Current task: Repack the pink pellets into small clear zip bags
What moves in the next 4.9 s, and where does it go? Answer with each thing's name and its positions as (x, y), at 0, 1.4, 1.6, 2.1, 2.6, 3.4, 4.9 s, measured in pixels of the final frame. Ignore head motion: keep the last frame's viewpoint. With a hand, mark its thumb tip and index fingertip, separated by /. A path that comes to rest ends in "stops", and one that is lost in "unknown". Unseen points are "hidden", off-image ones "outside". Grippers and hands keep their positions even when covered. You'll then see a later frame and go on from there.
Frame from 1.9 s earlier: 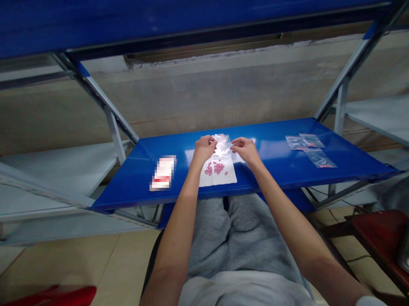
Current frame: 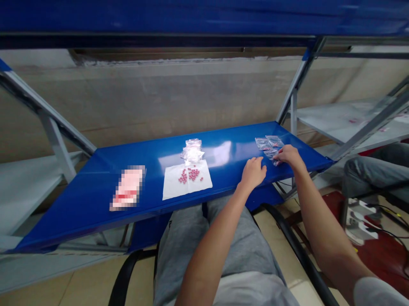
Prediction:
left hand: (264, 166)/(264, 157) (192, 188)/(192, 181) (195, 189)/(193, 187) (194, 183)/(189, 186) (196, 186)/(194, 189) (193, 188)/(196, 190) (183, 181)/(182, 175)

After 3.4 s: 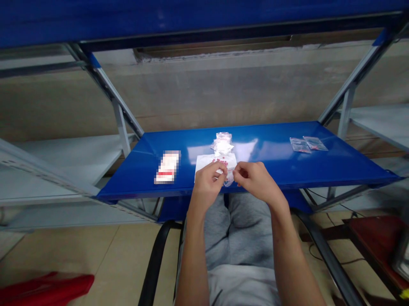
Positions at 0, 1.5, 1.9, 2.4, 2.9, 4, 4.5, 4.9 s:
small clear zip bag with red seal: (229, 176) (222, 167) (213, 154) (213, 156) (218, 154) stops
left hand: (225, 174)/(228, 177) (215, 168)/(213, 162) (206, 160)/(206, 156) (203, 162)/(204, 157) (183, 159)/(187, 155) (191, 157)/(196, 157) (181, 150)/(183, 152) (185, 159)/(186, 158)
right hand: (235, 174)/(237, 182) (228, 164)/(231, 168) (221, 150)/(221, 153) (219, 153)/(219, 155) (224, 152)/(224, 154) stops

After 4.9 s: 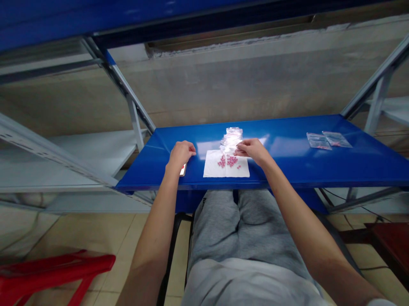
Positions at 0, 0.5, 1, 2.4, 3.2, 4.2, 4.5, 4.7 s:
small clear zip bag with red seal: (229, 148) (230, 147) (232, 148) (223, 145) (222, 143) (224, 145) stops
left hand: (195, 154)/(196, 152) (193, 153)/(197, 153) (222, 158)/(224, 156) (219, 151)/(218, 148) (221, 147)/(221, 147) (224, 149)/(224, 145) stops
right hand: (237, 147)/(237, 149) (237, 146)/(238, 148) (240, 148)/(240, 149) (227, 143)/(229, 144) (229, 141)/(231, 142) stops

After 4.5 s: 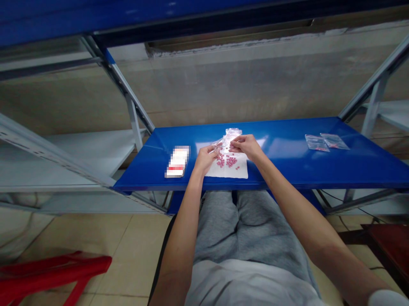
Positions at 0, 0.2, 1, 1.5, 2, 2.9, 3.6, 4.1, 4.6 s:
left hand: (224, 149)/(223, 146) (224, 150)/(224, 147) (224, 154)/(224, 149) (227, 151)/(224, 148) (226, 152)/(224, 153) (222, 158)/(226, 155) (228, 169)/(226, 167) (222, 158)/(224, 156) (222, 159)/(224, 157)
right hand: (228, 143)/(232, 144) (228, 145)/(232, 143) (228, 146)/(232, 144) (224, 148)/(226, 146) (222, 150)/(227, 149) (229, 155)/(233, 149) (230, 154)/(233, 149) stops

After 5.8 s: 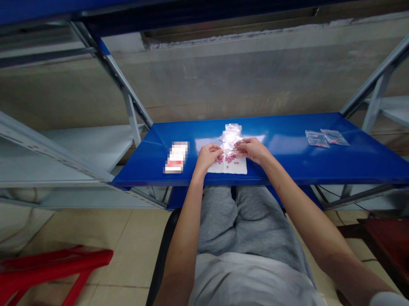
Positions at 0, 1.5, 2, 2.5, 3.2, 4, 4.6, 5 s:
small clear zip bag with red seal: (229, 148) (240, 134) (237, 136) (234, 136) (239, 137) (251, 137) stops
small clear zip bag with pink pellets: (317, 139) (317, 139) (317, 139) (317, 139) (317, 139) (317, 135) (304, 131) (265, 145)
left hand: (223, 151)/(222, 151) (231, 132)/(229, 126) (229, 138)/(223, 130) (227, 130)/(224, 128) (237, 139)/(237, 135) (295, 143)/(296, 136) (298, 135)/(287, 125) (255, 150)/(255, 145)
right hand: (235, 149)/(236, 146) (248, 136)/(251, 129) (245, 135)/(244, 134) (239, 138)/(239, 133) (242, 138)/(241, 135) (324, 138)/(327, 136) (301, 141)/(302, 135) (265, 151)/(266, 144)

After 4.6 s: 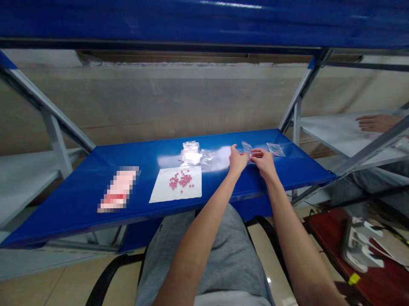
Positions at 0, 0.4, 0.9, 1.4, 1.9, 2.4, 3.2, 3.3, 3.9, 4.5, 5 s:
small clear zip bag with pink pellets: (248, 151) (204, 174) (180, 191) (185, 197) (172, 192) (172, 196) (182, 198) (182, 198) (184, 196) stops
left hand: (247, 153)/(238, 144) (203, 175)/(204, 169) (184, 183)/(182, 175) (184, 191)/(187, 196) (182, 186)/(183, 188) (190, 186)/(189, 187) (192, 188)/(194, 191) (191, 188)/(193, 191) (193, 187)/(192, 192) (192, 190)/(192, 196) (188, 192)/(196, 191)
right hand: (250, 158)/(250, 152) (210, 176)/(215, 167) (192, 187)/(194, 181) (193, 189)/(196, 183) (199, 178)/(205, 171) (185, 182)/(187, 185) (189, 187)/(190, 188) (189, 185)/(191, 187) (194, 187)/(191, 188) (199, 188)/(196, 188) (200, 184)/(197, 182)

